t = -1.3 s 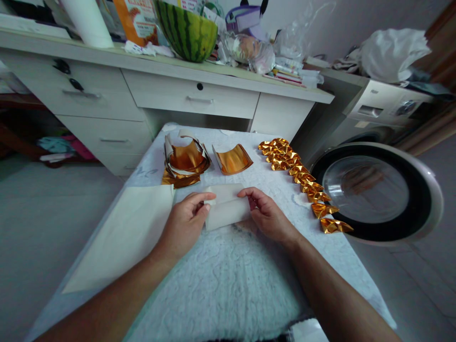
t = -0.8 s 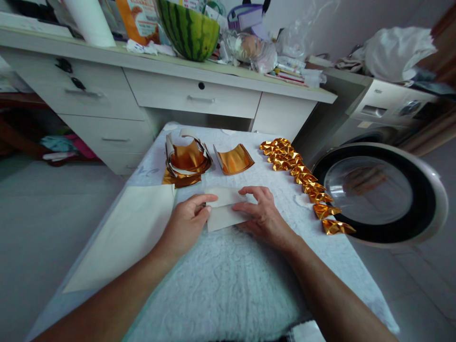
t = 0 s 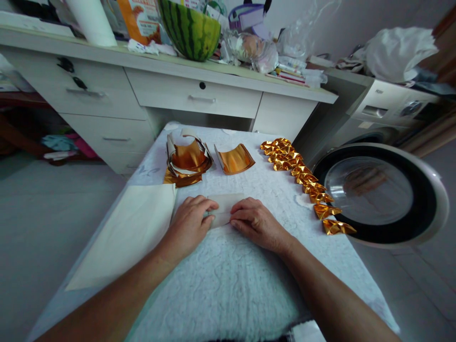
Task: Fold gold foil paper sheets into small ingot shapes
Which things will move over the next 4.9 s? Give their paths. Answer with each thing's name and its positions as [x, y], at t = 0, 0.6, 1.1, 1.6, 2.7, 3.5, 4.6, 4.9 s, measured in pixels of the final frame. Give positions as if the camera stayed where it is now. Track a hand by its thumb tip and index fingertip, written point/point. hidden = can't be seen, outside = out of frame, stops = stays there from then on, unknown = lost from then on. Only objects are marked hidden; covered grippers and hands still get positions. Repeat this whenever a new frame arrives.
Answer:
left hand: [211, 215]/[218, 210] [203, 211]/[212, 206] [210, 203]/[212, 206] [211, 210]/[210, 208] [211, 210]/[209, 203] stops
right hand: [232, 223]/[229, 228] [232, 211]/[233, 215] [233, 210]/[233, 213] [232, 210]/[235, 212] [234, 209]/[236, 212] stops

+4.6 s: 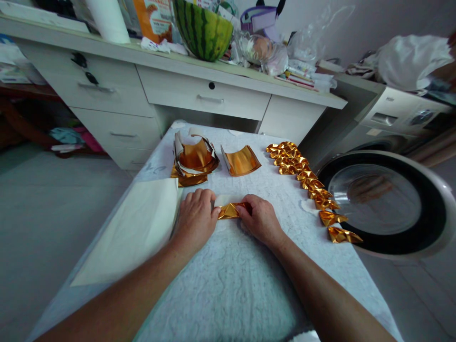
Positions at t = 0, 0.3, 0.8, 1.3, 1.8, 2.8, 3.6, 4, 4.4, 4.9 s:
left hand: [216, 208]/[214, 204] [216, 207]/[214, 203] [215, 207]/[214, 203] [215, 207]/[215, 203] [218, 207]/[219, 209] [221, 213]/[219, 211] [217, 214]/[219, 210] [217, 214]/[218, 209] [217, 213]/[217, 214] [211, 212]/[217, 210]
right hand: [239, 206]/[239, 210] [239, 207]/[239, 211] [239, 206]/[239, 210] [239, 208]/[240, 210] [238, 208]/[240, 210] [242, 208]/[244, 200] [232, 221]/[222, 215] [229, 223]/[221, 215] [229, 226]/[221, 214] [219, 244]/[218, 220]

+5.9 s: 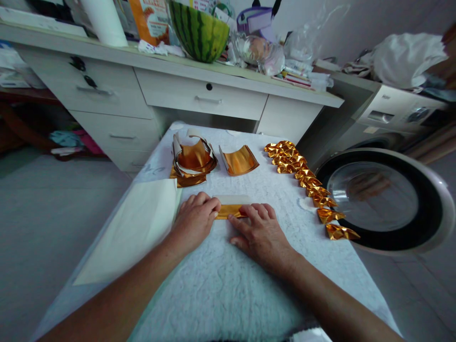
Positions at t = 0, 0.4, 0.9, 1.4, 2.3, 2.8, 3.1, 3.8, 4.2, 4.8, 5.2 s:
left hand: [214, 212]/[217, 213] [214, 212]/[216, 214] [216, 211]/[217, 209] [212, 211]/[211, 202] [211, 215]/[218, 210] [212, 215]/[219, 210] [224, 219]/[226, 212] [212, 208]/[220, 207] [229, 227]/[231, 220] [229, 216]/[229, 219] [227, 214]/[227, 217]
right hand: [229, 240]/[228, 217] [250, 241]/[248, 218] [239, 215]/[230, 217] [221, 213]/[224, 211] [246, 215]/[246, 184] [251, 216]/[247, 205] [248, 214]/[241, 212] [245, 219]/[239, 220] [240, 220]/[236, 223] [241, 215]/[241, 218] [240, 213]/[241, 216]

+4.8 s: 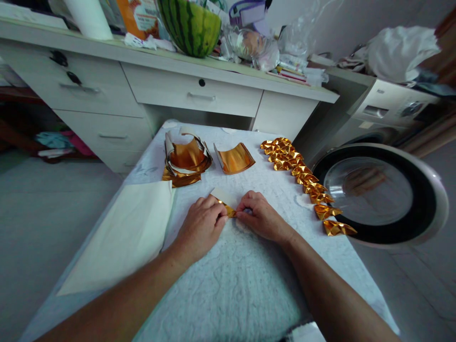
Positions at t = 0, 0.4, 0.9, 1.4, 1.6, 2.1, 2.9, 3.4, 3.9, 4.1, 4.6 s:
left hand: [226, 215]/[226, 219] [223, 213]/[224, 216] [224, 214]/[226, 217] [224, 216]/[232, 212] stops
right hand: [237, 214]/[238, 217] [237, 212]/[238, 215] [236, 212]/[239, 216] [236, 212]/[239, 216] [236, 211]/[239, 216] [236, 211]/[238, 215] [236, 210]/[238, 214] [234, 210]/[235, 210] [236, 212]/[237, 196] [241, 212]/[241, 192] [234, 209]/[242, 187]

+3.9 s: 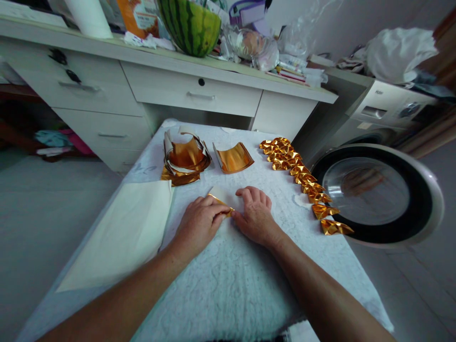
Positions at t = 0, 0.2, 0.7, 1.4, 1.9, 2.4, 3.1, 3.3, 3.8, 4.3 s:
left hand: [224, 214]/[232, 210] [224, 214]/[231, 211] [223, 214]/[232, 211] [219, 215]/[231, 210] [215, 206]/[212, 193] [211, 207]/[212, 182] [215, 200]/[216, 195] [218, 200]/[219, 190] [216, 207]/[214, 187] [216, 211]/[226, 204]
right hand: [234, 211]/[235, 195] [240, 211]/[239, 191] [232, 208]/[240, 186] [243, 212]/[242, 181] [231, 214]/[237, 192] [231, 223]/[235, 197] [251, 211]/[244, 182] [242, 206]/[239, 192] [242, 198]/[251, 187] [243, 199]/[245, 196]

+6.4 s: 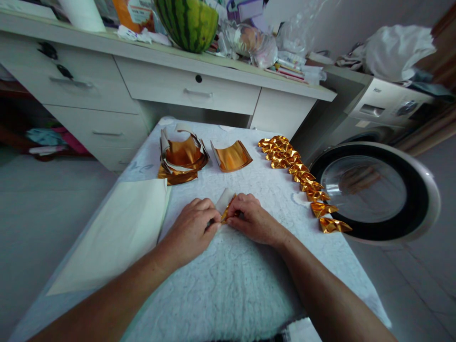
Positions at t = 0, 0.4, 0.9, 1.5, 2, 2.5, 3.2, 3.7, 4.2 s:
left hand: [219, 223]/[220, 228] [218, 221]/[217, 226] [217, 220]/[216, 227] [214, 222]/[217, 219] [218, 216]/[217, 218] [216, 220]/[225, 215] stops
right hand: [228, 220]/[230, 222] [228, 215]/[230, 221] [227, 215]/[230, 219] [228, 216]/[230, 219] [228, 216]/[230, 219] [228, 213]/[229, 212] [226, 219]/[223, 196] [233, 215]/[219, 190] [239, 218]/[225, 187]

